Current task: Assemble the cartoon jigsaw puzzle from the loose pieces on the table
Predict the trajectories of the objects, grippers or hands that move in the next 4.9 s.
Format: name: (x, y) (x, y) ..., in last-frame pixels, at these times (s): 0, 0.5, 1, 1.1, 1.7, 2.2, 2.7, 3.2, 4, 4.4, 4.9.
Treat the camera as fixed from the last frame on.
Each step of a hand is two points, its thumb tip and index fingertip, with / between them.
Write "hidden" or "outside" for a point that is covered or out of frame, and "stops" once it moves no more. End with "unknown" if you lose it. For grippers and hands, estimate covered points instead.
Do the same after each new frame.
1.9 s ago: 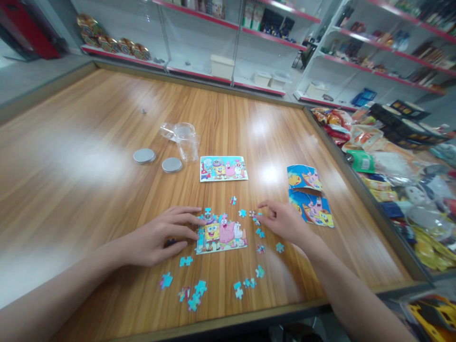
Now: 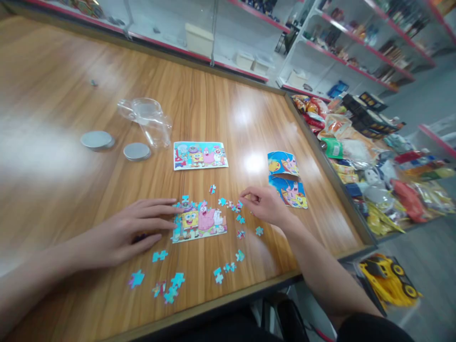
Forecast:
turquoise patterned puzzle piece: (229, 268) (225, 255) (226, 251) (227, 251) (211, 226) (188, 229) (174, 213) (173, 213) (171, 215) stops
red and white puzzle piece: (241, 202) (251, 209) stops
left hand: (156, 237)/(175, 230) (158, 234)/(176, 230) (156, 226)/(177, 210) (158, 226)/(177, 214) (157, 232)/(177, 224) (172, 249)/(192, 239) (166, 243)/(184, 233) (162, 234)/(177, 230) (161, 235)/(175, 235) (158, 229)/(176, 223) (160, 228)/(175, 226)
right hand: (241, 202)/(241, 202) (234, 251)/(236, 251) (235, 245)/(233, 249) (235, 245)/(233, 249) (222, 227)/(222, 230) (217, 240)/(205, 237) stops

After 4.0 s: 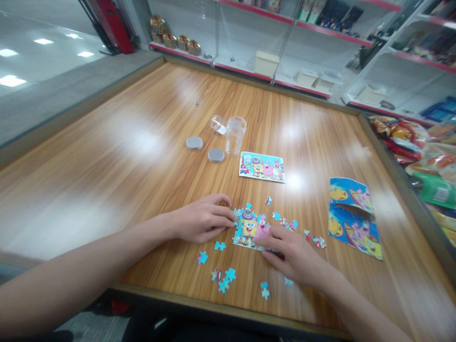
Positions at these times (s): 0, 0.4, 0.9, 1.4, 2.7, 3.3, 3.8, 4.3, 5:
partly assembled cartoon jigsaw puzzle: (255, 233) (255, 233) (255, 233) (255, 233) (255, 233) (255, 233) (255, 233) (255, 233) (264, 241)
turquoise patterned puzzle piece: (237, 214) (237, 215) (238, 217) (237, 217) (248, 218) stops
left hand: (224, 228)/(234, 232) (223, 222)/(238, 222) (223, 222)/(235, 224) (223, 223)/(233, 225) (219, 223)/(231, 224) (220, 223)/(232, 224) (220, 224)/(232, 225) (220, 225)/(236, 226) (224, 234)/(242, 232)
right hand: (268, 251)/(256, 246) (269, 252)/(256, 247) (269, 252)/(257, 248) (268, 252)/(256, 246) (302, 236)/(307, 239) (289, 230)/(289, 232) (286, 225)/(284, 222) (277, 223)/(278, 220) (278, 227)/(276, 222)

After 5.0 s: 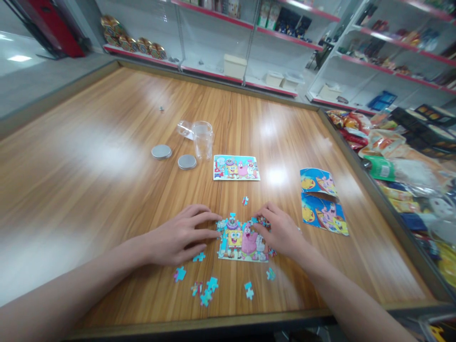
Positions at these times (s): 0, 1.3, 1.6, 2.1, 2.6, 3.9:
partly assembled cartoon jigsaw puzzle: (243, 242) (248, 257) (249, 257) (250, 257) (251, 259) (247, 257)
plain turquoise puzzle piece: (253, 221) (232, 226) (231, 222) (235, 225) stops
left hand: (202, 243)/(221, 237) (209, 256)/(229, 249) (209, 256)/(229, 248) (210, 256)/(229, 249) (211, 256)/(229, 250) (209, 252)/(227, 245)
right hand: (257, 225)/(255, 220) (243, 234)/(230, 229) (242, 233)/(230, 227) (238, 230)/(234, 222) (238, 225)/(238, 226) (245, 231)/(233, 230)

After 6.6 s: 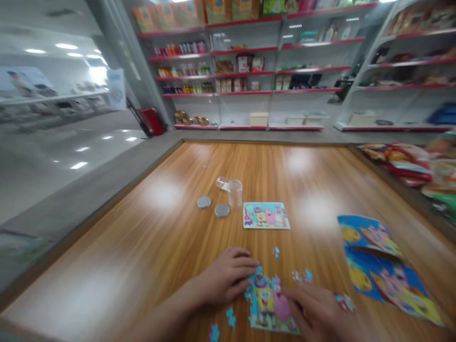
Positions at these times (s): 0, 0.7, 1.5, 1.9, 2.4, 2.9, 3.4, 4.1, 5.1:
left hand: (251, 288)/(262, 276) (228, 290)/(224, 277) (230, 309)/(232, 296) (235, 309)/(233, 304) (229, 284)/(221, 282) (240, 306)/(252, 298) (238, 301)/(250, 295) (235, 310)/(251, 296) (237, 303)/(252, 294)

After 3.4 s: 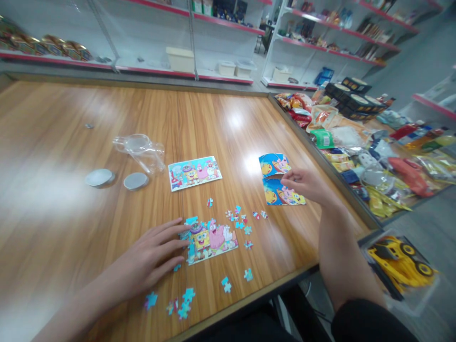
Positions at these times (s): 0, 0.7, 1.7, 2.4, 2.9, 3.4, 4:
right hand: (282, 182)/(283, 185) (298, 240)/(290, 225) (246, 195)/(255, 204) (241, 217)/(244, 212) (236, 216)/(243, 215) (232, 237)/(236, 229) (230, 288)/(227, 273)

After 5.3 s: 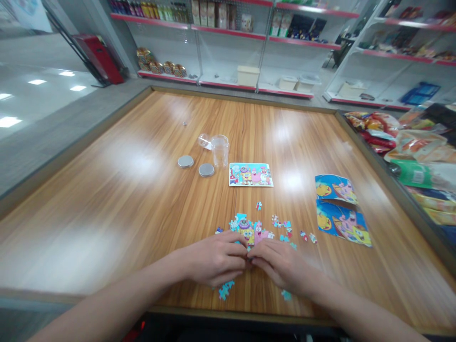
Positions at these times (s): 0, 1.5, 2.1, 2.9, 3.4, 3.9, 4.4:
turquoise and white puzzle piece: (248, 252) (234, 221) stops
left hand: (240, 270)/(245, 274) (229, 222)/(239, 221) stops
right hand: (256, 261)/(250, 260) (262, 251)/(255, 252) stops

